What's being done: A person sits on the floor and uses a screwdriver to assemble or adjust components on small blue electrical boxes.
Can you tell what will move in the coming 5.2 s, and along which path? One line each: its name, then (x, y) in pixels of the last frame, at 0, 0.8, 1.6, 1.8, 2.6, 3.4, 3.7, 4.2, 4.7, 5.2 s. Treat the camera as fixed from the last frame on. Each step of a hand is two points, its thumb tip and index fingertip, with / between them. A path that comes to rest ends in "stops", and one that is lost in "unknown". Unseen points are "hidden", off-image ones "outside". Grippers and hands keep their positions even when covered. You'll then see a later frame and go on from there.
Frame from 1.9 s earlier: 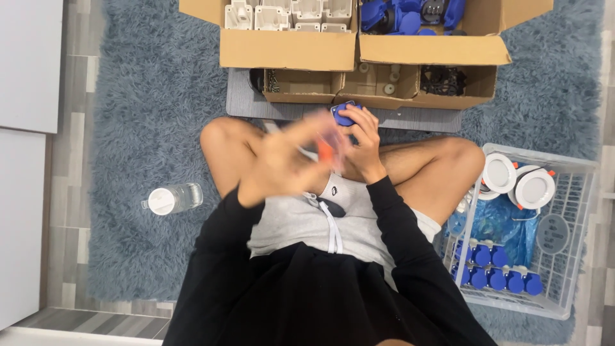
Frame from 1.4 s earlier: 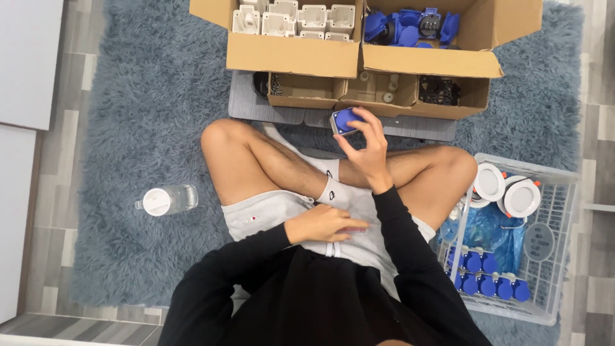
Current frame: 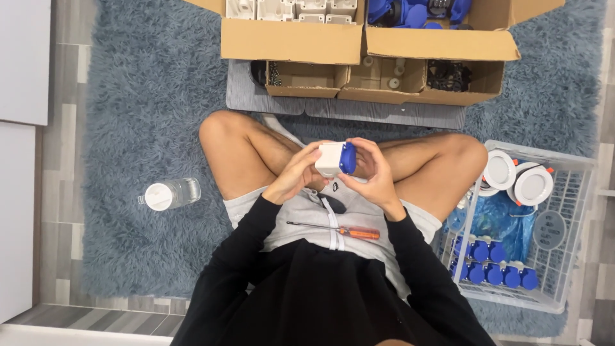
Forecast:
left hand: (316, 150)/(330, 140) (328, 159)/(336, 144) (337, 182)/(336, 145) (335, 183)/(335, 143) (333, 181)/(332, 143) (339, 185)/(338, 146) (333, 172)/(333, 140) (332, 168)/(336, 140) (340, 180)/(342, 149) (340, 176)/(340, 146)
right hand: (337, 177)/(353, 142) (336, 182)/(344, 149) (343, 174)/(351, 143) (337, 181)/(346, 149) (342, 167)/(348, 140) (349, 163)/(346, 141) (341, 174)/(346, 147) (341, 179)/(349, 145) (346, 174)/(348, 146) (345, 175)/(351, 143)

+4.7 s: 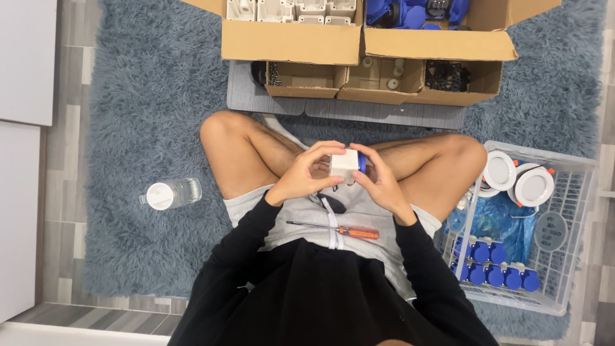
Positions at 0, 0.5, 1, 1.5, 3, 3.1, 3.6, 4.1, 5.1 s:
assembled blue and white socket box: (347, 163) (347, 161) (342, 170) (348, 170) (507, 243) (507, 244) (501, 250) stops
left hand: (342, 181)/(345, 150) (342, 176)/(342, 147) (332, 165)/(340, 151) (342, 190)/(344, 152) (368, 206)/(379, 192) (368, 206)/(378, 193) (353, 193)/(366, 177) (287, 7)/(275, 11) (295, 17)/(291, 11)
right hand: (349, 175)/(351, 147) (348, 176)/(354, 143) (340, 187)/(344, 153) (353, 174)/(353, 149) (499, 239)/(510, 242) (496, 241)/(509, 242) (502, 228)/(512, 229) (427, 168)/(451, 151) (423, 154)/(443, 142)

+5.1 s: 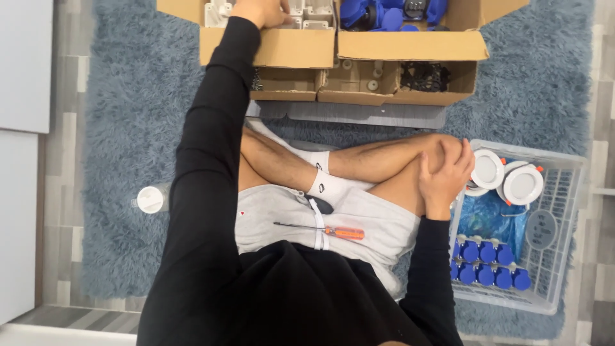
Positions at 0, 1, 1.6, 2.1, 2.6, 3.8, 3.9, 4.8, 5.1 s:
blue socket with black terminal back: hidden hidden hidden (357, 54) (288, 133) (327, 115) (327, 114) (323, 109) (323, 109)
right hand: (423, 153)/(442, 141) (416, 147)/(431, 138) (419, 148)/(432, 140) (439, 127)/(446, 118) (412, 67)/(417, 75) (449, 73)/(439, 69) (443, 70)/(435, 64) (346, 138)/(350, 129) (346, 137)/(342, 128)

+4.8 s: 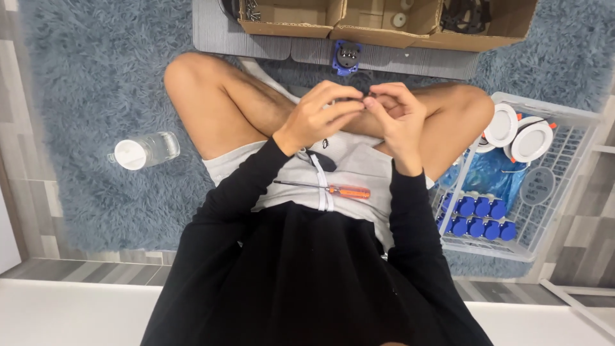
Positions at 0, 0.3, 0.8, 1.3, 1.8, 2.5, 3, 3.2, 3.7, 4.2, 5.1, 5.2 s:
blue socket with black terminal back: (347, 58) (347, 58) (347, 58) (347, 58) (354, 63) (353, 62) (349, 63) (348, 60) (346, 61) (351, 80) (352, 108) (353, 108)
black rubber gasket: (359, 88) (359, 89) (348, 72) (351, 67) (353, 64) (352, 65) (349, 64) (348, 62) (346, 63) (350, 81) (350, 108) (351, 107)
left hand: (356, 108)/(362, 105) (341, 92)/(348, 93) (336, 80)/(340, 73) (337, 67)/(341, 69) (341, 64)/(346, 65) (341, 70)/(341, 72) (338, 84)/(337, 51) (348, 88)/(335, 49) (348, 85)/(333, 45) (349, 95)/(339, 58) (348, 118)/(353, 90) (349, 119)/(354, 92)
right hand: (367, 99)/(374, 88) (370, 99)/(367, 87) (360, 82)/(360, 76) (365, 70)/(363, 69) (363, 66)/(361, 65) (363, 72)/(363, 73) (361, 74)/(359, 74) (360, 75)/(358, 75) (359, 77)/(357, 77) (367, 79)/(366, 73) (367, 99)/(366, 97) (365, 99)/(366, 97)

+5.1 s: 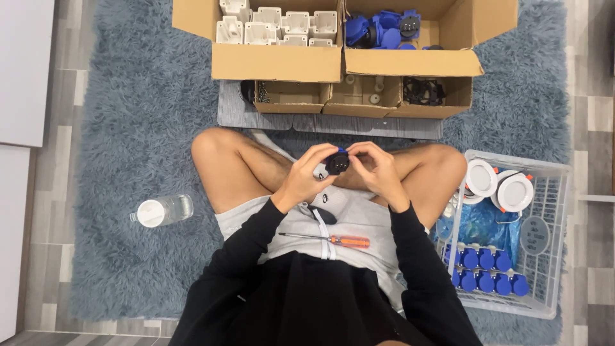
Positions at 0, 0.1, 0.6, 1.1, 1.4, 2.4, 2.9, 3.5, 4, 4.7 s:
blue socket with black terminal back: (337, 161) (338, 162) (339, 167) (338, 164) (337, 160) (319, 152) (313, 156) stops
black rubber gasket: (337, 163) (338, 163) (339, 167) (338, 164) (336, 160) (319, 152) (313, 156) stops
white plastic socket housing: (260, 34) (260, 34) (260, 34) (260, 34) (260, 34) (260, 34) (260, 34) (268, 41) (277, 29) (371, 174)
left hand: (337, 172)/(338, 149) (337, 173)/(338, 151) (335, 168)/(337, 156) (330, 162)/(333, 146) (339, 176)/(331, 139) (321, 172)/(314, 136) (315, 175)/(309, 141) (312, 175)/(312, 144) (299, 157)/(312, 141) (319, 168)/(310, 144)

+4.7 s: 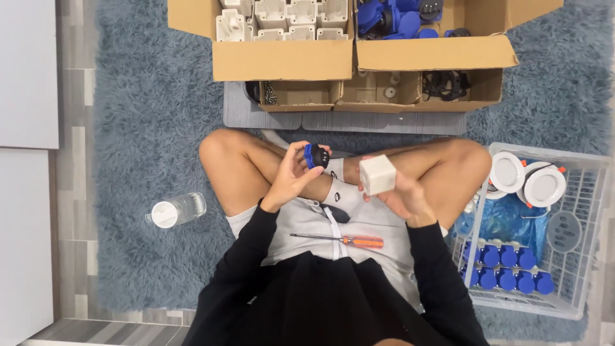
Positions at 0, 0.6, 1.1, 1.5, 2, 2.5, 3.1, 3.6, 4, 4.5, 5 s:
blue socket with black terminal back: (317, 157) (349, 181) (348, 184) (333, 183) (304, 166) (305, 168) (305, 168) (309, 164) (307, 165) (307, 166) (311, 172)
white plastic socket housing: (378, 175) (365, 181) (363, 183) (343, 179) (315, 165) (317, 168) (316, 168) (320, 165) (320, 166) (321, 165) (325, 167)
small white threaded cap: hidden hidden hidden hidden hidden hidden hidden hidden (363, 118) (332, 169) (336, 173)
left hand: (323, 169)/(313, 144) (354, 195)/(352, 169) (351, 199)/(350, 173) (335, 187)/(339, 159) (315, 166)/(316, 145) (313, 162)/(321, 149) (314, 161)/(321, 149) (317, 160)/(324, 150) (314, 157)/(324, 147) (314, 158)/(323, 148) (321, 169)/(324, 152)
right hand: (391, 183)/(364, 155) (349, 199)/(355, 166) (349, 197)/(352, 167) (335, 195)/(337, 168) (336, 130)/(341, 102) (329, 86)/(349, 105) (338, 85)/(359, 73) (364, 88)/(364, 75) (359, 126)/(363, 122) (331, 183)/(329, 174) (339, 181)/(337, 174)

